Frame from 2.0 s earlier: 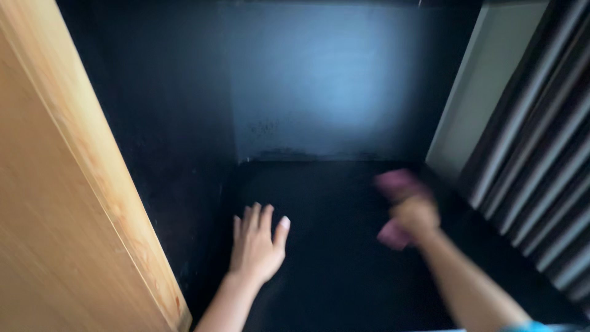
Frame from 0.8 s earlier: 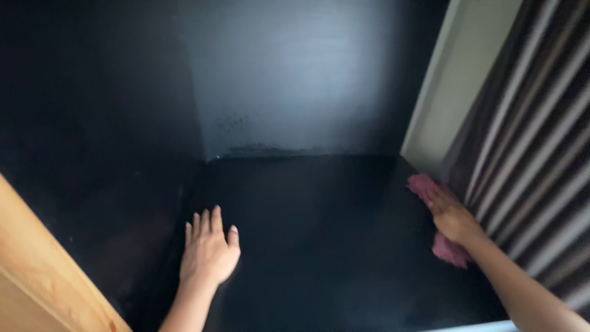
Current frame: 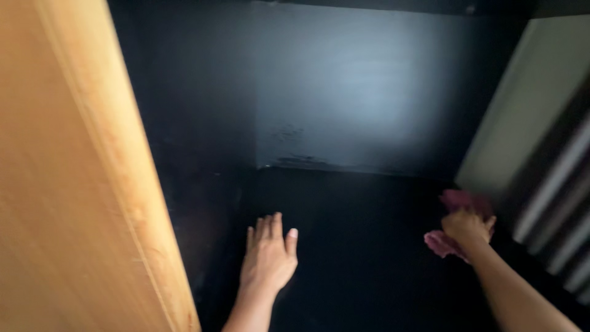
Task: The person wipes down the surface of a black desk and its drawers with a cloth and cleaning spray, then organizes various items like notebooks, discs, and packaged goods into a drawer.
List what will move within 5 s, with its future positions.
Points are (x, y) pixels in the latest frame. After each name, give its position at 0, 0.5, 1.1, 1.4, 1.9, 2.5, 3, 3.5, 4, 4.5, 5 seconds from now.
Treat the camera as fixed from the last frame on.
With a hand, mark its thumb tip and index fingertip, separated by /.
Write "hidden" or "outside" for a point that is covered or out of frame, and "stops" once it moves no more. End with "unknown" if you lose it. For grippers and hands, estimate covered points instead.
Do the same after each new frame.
pink cloth: (458, 219) (271, 201) (464, 270) (372, 249) (352, 189) (357, 248) (566, 321) outside outside outside outside
left hand: (292, 228)/(273, 212) (280, 218)/(276, 206) (295, 249)/(280, 229) (302, 243)/(284, 225) (326, 237)/(300, 219) (325, 232)/(305, 209) (313, 288)/(290, 262) outside outside outside outside
right hand: (438, 225)/(440, 224) (266, 216)/(258, 207) (466, 257)/(462, 249) (362, 257)/(357, 245) (337, 194)/(339, 185) (348, 260)/(341, 238) outside/(569, 315) outside outside outside outside

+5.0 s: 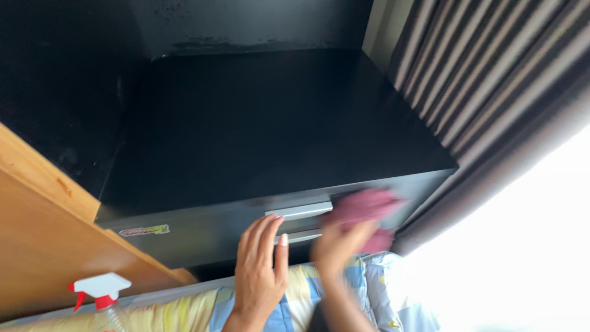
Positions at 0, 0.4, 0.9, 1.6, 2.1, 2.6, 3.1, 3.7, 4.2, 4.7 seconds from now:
pink cloth: (366, 214) (321, 232) (196, 292) outside outside outside (295, 321) outside (320, 322) (281, 326)
clear plastic storage box: hidden hidden outside outside outside outside outside (247, 329) outside (234, 331)
blister pack of yellow discs: hidden hidden outside outside outside outside outside outside (263, 314) (238, 323)
left hand: (283, 238)/(279, 218) (234, 257)/(230, 238) (157, 314)/(147, 297) outside outside outside outside (192, 304)/(202, 290) outside/(192, 308) outside/(206, 316)
right hand: (336, 222)/(361, 209) (304, 224)/(317, 223) (196, 297)/(184, 295) outside outside outside (247, 296)/(241, 275) (285, 316)/(290, 303) (279, 282)/(284, 275) (254, 284)/(258, 263)

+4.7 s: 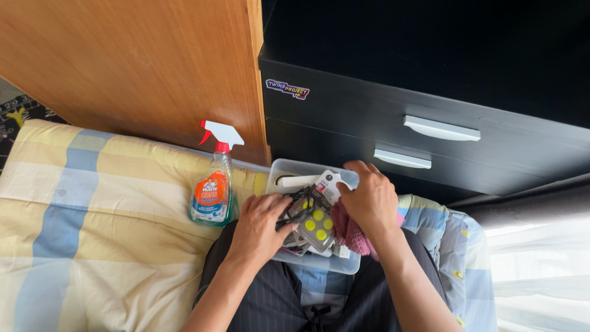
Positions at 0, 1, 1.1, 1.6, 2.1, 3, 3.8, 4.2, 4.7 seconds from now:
pink cloth: (355, 231) (329, 289) (333, 264) (377, 191) (328, 176) (356, 188) (373, 232) (311, 214) (302, 239)
blister pack of yellow discs: (317, 212) (304, 214) stops
black USB cable: (293, 210) (294, 195) (290, 186) (281, 200) (297, 193) (290, 198) stops
left hand: (295, 225)/(289, 197) (280, 183)/(290, 201) (271, 182)/(277, 200) (278, 236)/(253, 194) (309, 212)/(290, 181) (306, 218)/(284, 192) (321, 233)/(286, 191) (257, 193)/(257, 183) (277, 201)/(276, 193)
right hand: (340, 187)/(348, 170) (288, 261)/(286, 250) (303, 228)/(297, 222) (381, 158)/(387, 142) (348, 171)/(340, 161) (358, 186)/(354, 190) (378, 186)/(375, 184) (270, 219)/(268, 209) (312, 223)/(302, 230)

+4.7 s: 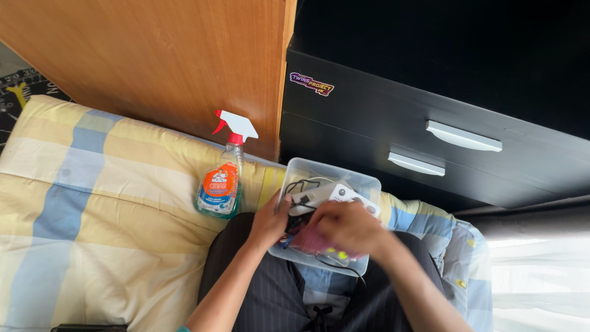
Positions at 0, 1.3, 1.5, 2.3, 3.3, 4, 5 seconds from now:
pink cloth: (315, 238) (410, 249) (429, 219) (518, 78) outside outside (128, 311)
clear plastic storage box: (326, 216) (323, 201) (336, 181) (422, 9) outside outside outside
blister pack of yellow discs: (348, 207) (371, 212) (413, 201) outside outside outside outside
black USB cable: (302, 198) (288, 181) (299, 155) outside outside hidden hidden
left hand: (288, 197)/(287, 188) (250, 158)/(256, 181) (257, 122)/(263, 156) outside outside outside outside
right hand: (326, 223)/(315, 229) (422, 195)/(398, 192) (443, 188)/(415, 187) outside outside outside outside

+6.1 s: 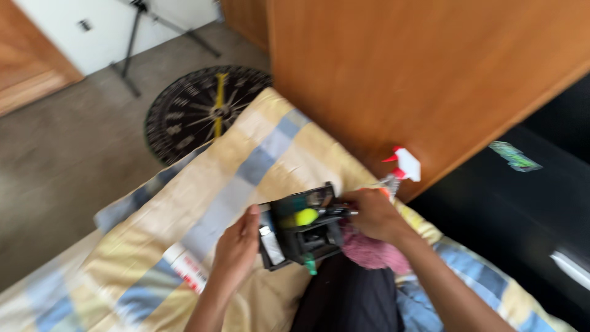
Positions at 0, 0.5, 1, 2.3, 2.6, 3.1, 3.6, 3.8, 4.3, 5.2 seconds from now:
pink cloth: (373, 249) outside outside outside outside outside outside outside outside outside
black mesh desk organizer: (301, 228) outside outside outside outside outside outside outside outside outside
small white rectangular eraser: (270, 245) (524, 222) outside outside outside outside outside outside outside outside
left hand: (255, 207)/(254, 212) (558, 169)/(526, 161) outside outside outside outside outside outside outside outside
right hand: (351, 217)/(338, 201) outside outside outside outside outside outside outside outside outside

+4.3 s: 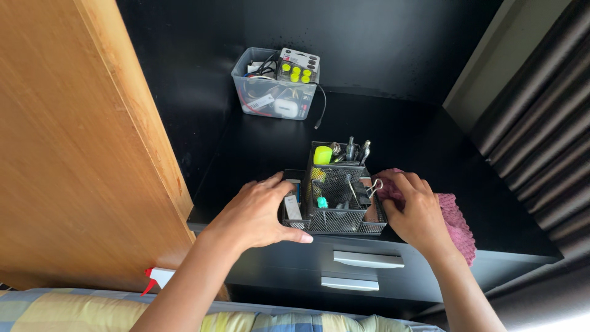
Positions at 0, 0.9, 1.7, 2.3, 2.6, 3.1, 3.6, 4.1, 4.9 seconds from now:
pink cloth: (441, 217) (441, 221) (435, 217) (416, 205) stops
black mesh desk organizer: (334, 192) (335, 191) (335, 191) (321, 191) (321, 185) (364, 107) (341, 90) (342, 88) (337, 86)
small white rectangular eraser: (292, 207) (303, 203) (298, 196) (286, 193) (283, 188) (334, 103) (318, 88) hidden hidden
left hand: (308, 247)/(291, 187) (307, 195)/(296, 187) (300, 168)/(294, 159) (298, 234)/(281, 159) (295, 224)/(279, 151) (330, 145)/(306, 115) (329, 144)/(312, 116) (330, 146)/(313, 120) (324, 150)/(310, 124)
right hand: (387, 200)/(381, 175) (383, 194)/(383, 173) (379, 192)/(376, 169) (326, 229)/(350, 158) (326, 217)/(342, 150) (364, 124)/(399, 84) (339, 100)/(361, 70) (341, 99)/(357, 71) (350, 99)/(374, 66)

